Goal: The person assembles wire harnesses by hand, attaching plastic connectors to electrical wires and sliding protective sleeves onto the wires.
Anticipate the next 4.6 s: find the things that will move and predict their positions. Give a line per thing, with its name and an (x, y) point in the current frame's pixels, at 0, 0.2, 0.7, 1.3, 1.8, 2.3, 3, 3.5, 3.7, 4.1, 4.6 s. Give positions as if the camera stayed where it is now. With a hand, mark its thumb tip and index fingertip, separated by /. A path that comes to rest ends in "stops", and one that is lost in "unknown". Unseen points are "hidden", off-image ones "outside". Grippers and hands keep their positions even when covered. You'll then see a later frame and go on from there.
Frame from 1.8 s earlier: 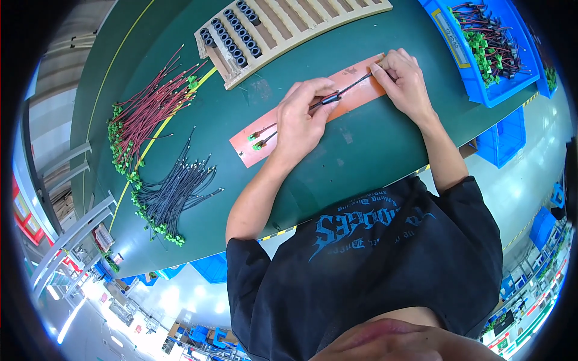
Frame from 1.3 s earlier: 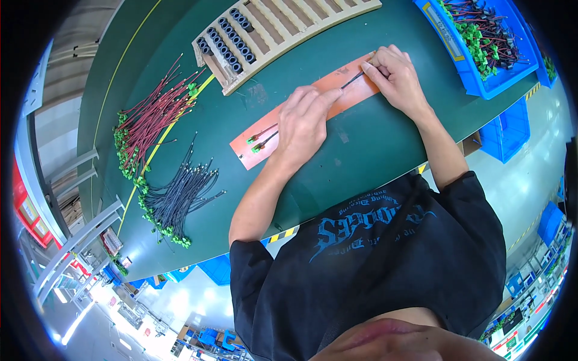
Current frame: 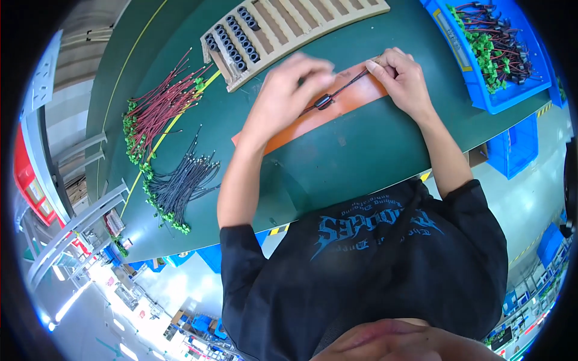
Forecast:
left hand: (330, 83)/(328, 69) (325, 121)/(317, 99) (325, 112)/(321, 99) (326, 108)/(321, 96) (328, 112)/(322, 100) (326, 110)/(321, 99) (328, 107)/(323, 93) (360, 77)/(354, 86) (359, 77)/(352, 87) (359, 88)/(351, 89) (353, 81)/(350, 79)
right hand: (369, 64)/(381, 71) (365, 65)/(376, 70) (365, 73)/(368, 69) (356, 87)/(359, 87) (362, 75)/(358, 70) (363, 75)/(360, 82) (375, 66)/(375, 73) (369, 69)/(367, 72) (366, 69)/(366, 72) (359, 76)/(368, 80) (358, 73)/(370, 77)

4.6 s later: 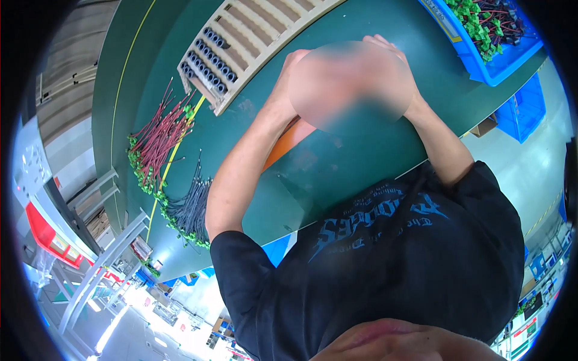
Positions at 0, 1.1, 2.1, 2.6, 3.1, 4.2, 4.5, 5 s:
black cylindrical sleeve: (224, 45) (224, 45) (224, 45) (224, 45) (224, 45) (224, 45) (222, 35) (219, 20)
left hand: (341, 76)/(338, 74) (314, 114)/(308, 100) (314, 118)/(309, 104) (315, 115)/(310, 102) (307, 123)/(295, 100) (322, 129)/(322, 109) (322, 150)/(317, 139) (159, 160)/(157, 151)
right hand: (342, 68)/(357, 69) (341, 65)/(340, 67) (337, 59)/(334, 62) (344, 53)/(336, 52) (316, 88)/(302, 76) unknown

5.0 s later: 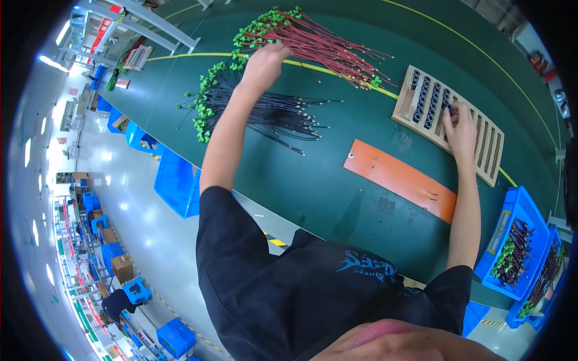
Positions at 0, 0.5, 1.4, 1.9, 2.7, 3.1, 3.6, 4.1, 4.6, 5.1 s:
black cylindrical sleeve: (449, 109) (448, 110) (453, 110) (455, 113) hidden hidden (444, 211) stops
red wire with green connector: hidden hidden hidden (196, 132) (189, 70) (393, 181) (391, 185) (385, 191) (382, 180) (384, 183)
black wire with green connector: hidden hidden hidden hidden hidden (364, 184) (393, 197) (383, 194) (376, 180) (381, 181)
left hand: (282, 60)/(291, 55) (300, 36)/(305, 34) (216, 9)/(221, 3) (186, 110)/(182, 109) (271, 71)/(296, 62) (422, 186)/(394, 180) (394, 196)/(372, 211) (379, 204)/(365, 201) (419, 197)/(412, 195) (421, 197)/(412, 199)
right hand: (446, 110)/(453, 108) (447, 112)/(454, 113) (448, 112)/(453, 105) (451, 111)/(453, 103) (432, 129)/(422, 119) (427, 178)/(429, 160) (452, 198)/(441, 180) (447, 194)/(433, 181) (436, 198)/(439, 181) (435, 198)/(437, 182)

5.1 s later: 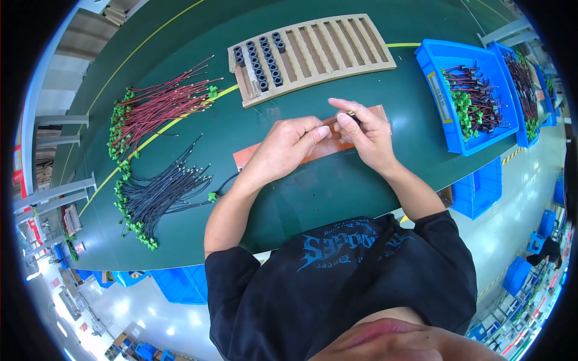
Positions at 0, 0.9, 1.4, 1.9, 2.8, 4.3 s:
black cylindrical sleeve: (355, 120) (358, 107) (356, 109) (343, 119) (348, 116) (344, 120)
red wire with green connector: (282, 150) (285, 150) (285, 150) (285, 152) (291, 149) (330, 130)
black wire with green connector: (278, 152) (283, 152) (283, 151) (284, 152) (289, 151) (324, 129)
left hand: (325, 130)/(323, 138) (328, 129)/(323, 137) (329, 130)/(322, 135) (335, 129)/(336, 139) (332, 131)/(333, 138) (247, 167)/(247, 153)
right hand: (342, 118)/(331, 102) (368, 94)/(353, 93) (368, 97)/(355, 95) (356, 109)/(331, 98) (363, 105)/(338, 94) (356, 110)/(337, 108)

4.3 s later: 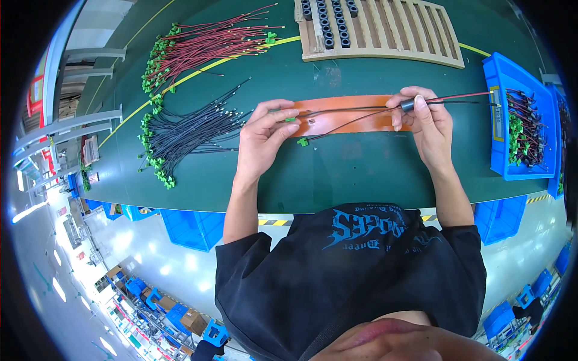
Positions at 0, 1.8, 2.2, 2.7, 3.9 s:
left hand: (292, 125)/(295, 110) (307, 151)/(307, 139) (302, 129)/(302, 118) (310, 122)/(311, 111) (386, 106)/(386, 107)
right hand: (421, 99)/(403, 91) (419, 95)/(402, 84) (419, 97)/(404, 84) (427, 92)/(402, 86) (423, 88)/(403, 74)

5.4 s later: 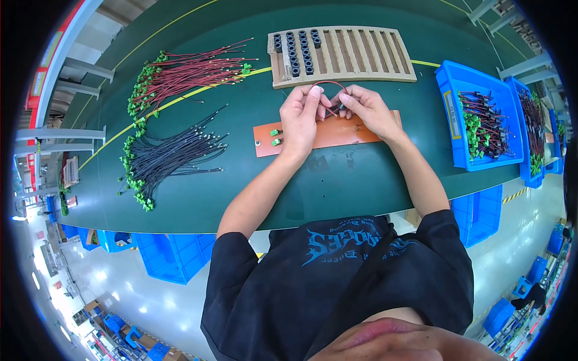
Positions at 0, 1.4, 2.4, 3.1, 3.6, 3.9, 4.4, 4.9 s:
red wire with green connector: (329, 82) (327, 90) hidden (332, 91) (333, 91) (333, 93) (333, 96) (328, 117)
black wire with green connector: (329, 108) (325, 111) hidden (329, 96) (331, 95) (331, 96) (333, 99) (328, 118)
left hand: (318, 89)/(324, 92) (334, 105)/(323, 105) (336, 117)/(333, 112) (337, 116)/(334, 113) (337, 116)/(331, 114) (339, 118)/(333, 116) (337, 118)/(332, 115) (343, 118)/(336, 107)
right hand: (342, 97)/(335, 99) (344, 94)/(338, 95) (347, 95)/(343, 94) (349, 95)/(344, 92) (353, 96)/(350, 96) (353, 99)/(348, 97) (352, 99)/(346, 99) (353, 101)/(349, 104)

